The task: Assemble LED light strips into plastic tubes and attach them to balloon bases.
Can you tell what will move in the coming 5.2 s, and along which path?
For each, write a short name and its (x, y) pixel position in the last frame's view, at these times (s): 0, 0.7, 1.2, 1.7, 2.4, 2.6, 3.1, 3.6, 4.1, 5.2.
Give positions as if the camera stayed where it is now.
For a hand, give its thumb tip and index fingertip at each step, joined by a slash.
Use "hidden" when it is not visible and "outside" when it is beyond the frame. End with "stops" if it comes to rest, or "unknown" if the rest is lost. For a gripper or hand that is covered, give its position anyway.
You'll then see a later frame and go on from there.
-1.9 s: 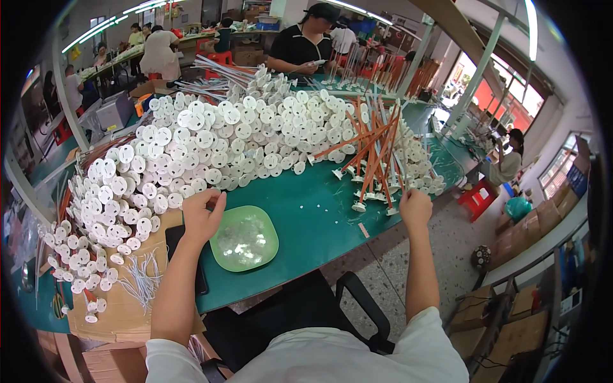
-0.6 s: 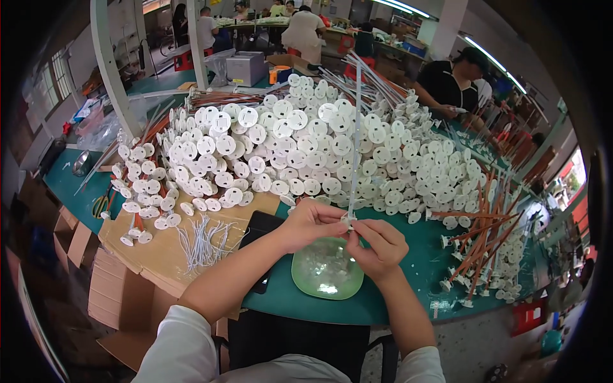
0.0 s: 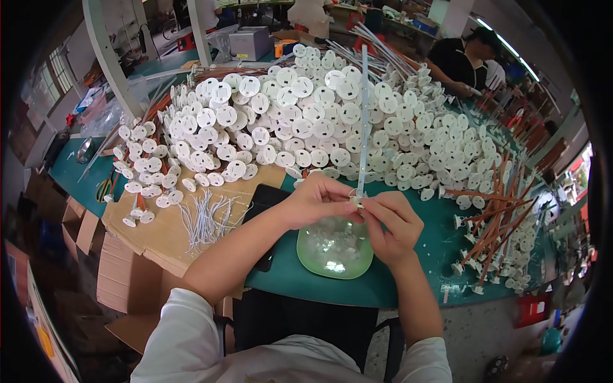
LED strip with round white base: (365, 129) (253, 143) (253, 145) (255, 148) (267, 145) (271, 146) (292, 173) (305, 183) (297, 183) (281, 171)
small clear plastic tab: hidden hidden hidden hidden (350, 219) (347, 227) (360, 205) (359, 212) (359, 213) hidden
left hand: (351, 208)/(363, 201) (341, 175)/(336, 147) (347, 181)/(340, 157) (339, 188)/(336, 164) (342, 192)/(346, 164) (342, 192)/(346, 163) (345, 218)/(357, 175) (345, 223)/(357, 181) (349, 227)/(359, 187) (346, 216)/(348, 181)
right hand: (365, 210)/(366, 201) (333, 238)/(327, 227) (318, 256)/(316, 246) (328, 248)/(327, 242) (355, 220)/(355, 214) (352, 227)/(351, 220) (368, 213)/(371, 205) (363, 222)/(367, 214) (365, 218)/(368, 216) (362, 208)/(363, 204)

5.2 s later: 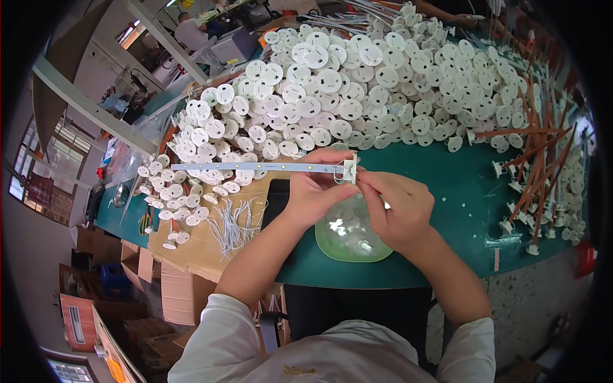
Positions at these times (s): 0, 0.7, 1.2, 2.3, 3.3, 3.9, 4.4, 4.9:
LED strip with round white base: (270, 167) (237, 136) (101, 147) hidden hidden hidden hidden hidden
LED strip with round white base: hidden hidden hidden (539, 146) (452, 125) (362, 87) (360, 90) (354, 90)
left hand: (354, 194)/(347, 155) (307, 120)/(312, 111) (177, 133)/(175, 130) (356, 181)/(352, 183) (340, 172)/(368, 144) (360, 197)/(368, 181) (356, 196)/(367, 181) (360, 191)/(362, 178)
right hand: (368, 182)/(366, 177) (384, 164)/(383, 151) (368, 172)/(366, 170) (507, 156)/(513, 164) (445, 120)/(439, 123) (371, 195)/(374, 172) (378, 193)/(381, 176) (384, 184)/(382, 172)

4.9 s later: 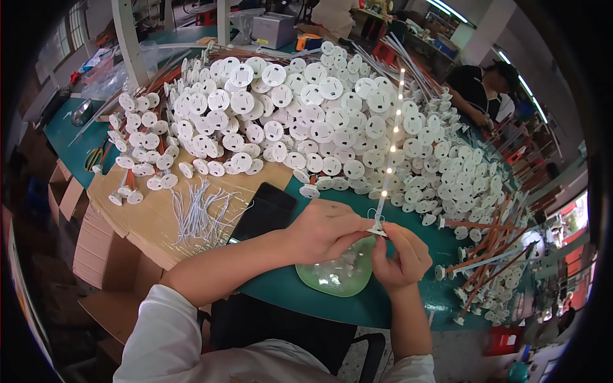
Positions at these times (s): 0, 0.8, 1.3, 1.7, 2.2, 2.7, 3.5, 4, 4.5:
LED strip with round white base: (394, 148) (376, 160) (356, 167) (285, 127) (295, 127) (285, 121) (305, 153) (302, 156) (298, 166)
left hand: (358, 233)/(371, 225) (363, 245)/(385, 218) (362, 238)/(372, 211) (357, 201)/(350, 183) (362, 212)/(356, 187) (361, 214)/(352, 196) (348, 236)/(358, 212) (348, 231)/(356, 207) (354, 245)/(362, 217)
right hand: (380, 235)/(387, 227) (379, 232)/(386, 223) (378, 228)/(384, 218) (332, 250)/(330, 240) (331, 245)/(332, 239) (343, 239)/(344, 234) (374, 220)/(373, 219) (376, 214)/(375, 213) (376, 213)/(373, 212)

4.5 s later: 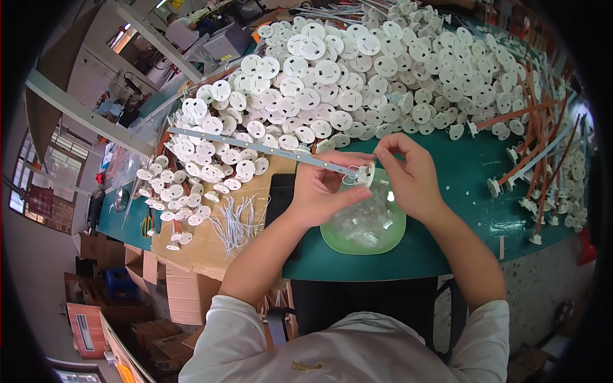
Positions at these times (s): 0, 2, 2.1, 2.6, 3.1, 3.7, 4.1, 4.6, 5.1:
LED strip with round white base: (273, 150) (273, 175) (274, 176) (273, 175) (273, 175) (274, 175) (269, 171) (271, 176) (251, 145)
small clear plastic tab: (374, 156) (361, 177) (361, 177) hidden hidden hidden hidden hidden hidden
left hand: (365, 197)/(360, 165) (354, 199)/(346, 169) (355, 198)/(346, 169) (355, 198)/(345, 168) (352, 200)/(346, 166) (353, 198)/(346, 167) (353, 193)/(341, 169) (350, 194)/(343, 165) (362, 180)/(353, 156)
right hand: (381, 152)/(379, 152) (373, 188)/(371, 182) (373, 188)/(371, 183) (371, 187)/(369, 184) (372, 185)/(371, 182) (371, 188)/(367, 180) (367, 185)/(365, 179) (366, 180)/(364, 176) (373, 170)/(365, 165)

